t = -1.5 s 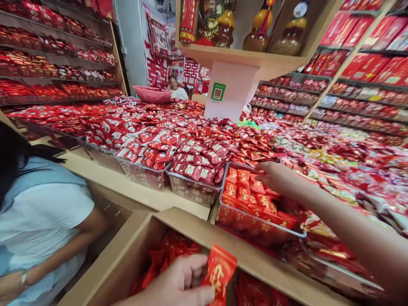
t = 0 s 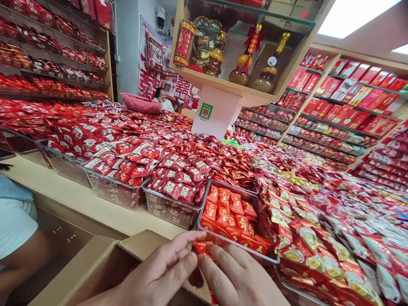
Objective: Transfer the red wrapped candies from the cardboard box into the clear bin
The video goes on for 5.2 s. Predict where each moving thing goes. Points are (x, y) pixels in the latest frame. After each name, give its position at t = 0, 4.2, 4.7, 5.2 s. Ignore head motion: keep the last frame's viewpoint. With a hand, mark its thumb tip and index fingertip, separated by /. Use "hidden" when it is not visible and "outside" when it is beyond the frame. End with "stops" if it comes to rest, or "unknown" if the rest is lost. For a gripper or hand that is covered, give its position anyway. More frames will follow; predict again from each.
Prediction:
red wrapped candy with gold print: (201, 250) (263, 202) (272, 210) (287, 215)
left hand: (196, 260)/(203, 233) (262, 211)/(262, 201) (269, 209)/(263, 198) outside/(296, 271)
right hand: (214, 271)/(202, 257) (283, 305)/outside unknown

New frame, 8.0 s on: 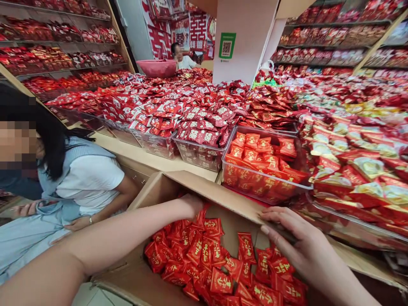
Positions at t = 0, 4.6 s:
right hand: (266, 230)/(261, 221) (249, 214)/(248, 214)

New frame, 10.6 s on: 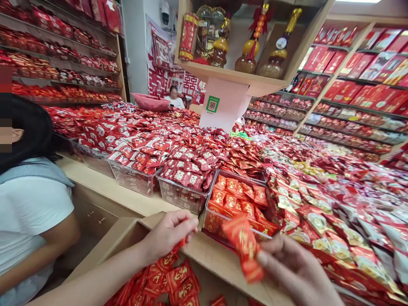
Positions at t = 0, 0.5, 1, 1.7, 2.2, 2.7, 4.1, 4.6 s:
red wrapped candy with gold print: (244, 247) (222, 180) stops
red wrapped candy with gold print: (179, 245) (169, 248) (172, 247) (191, 217) (206, 214) (208, 219) (206, 214) (207, 212)
left hand: (197, 222)/(194, 235) (189, 221)/(187, 232) (190, 225)/(187, 234) (194, 193)/(199, 204) (207, 221)/(207, 212) (209, 237)/(210, 216) (210, 228)/(211, 217) (210, 230)/(217, 216)
right hand: (253, 255)/(258, 259) (223, 179)/(224, 181) (221, 179)/(225, 176) (200, 209)/(202, 210) (209, 217)/(211, 223) (214, 218)/(218, 226) (210, 215)/(212, 221) (211, 216)/(211, 223)

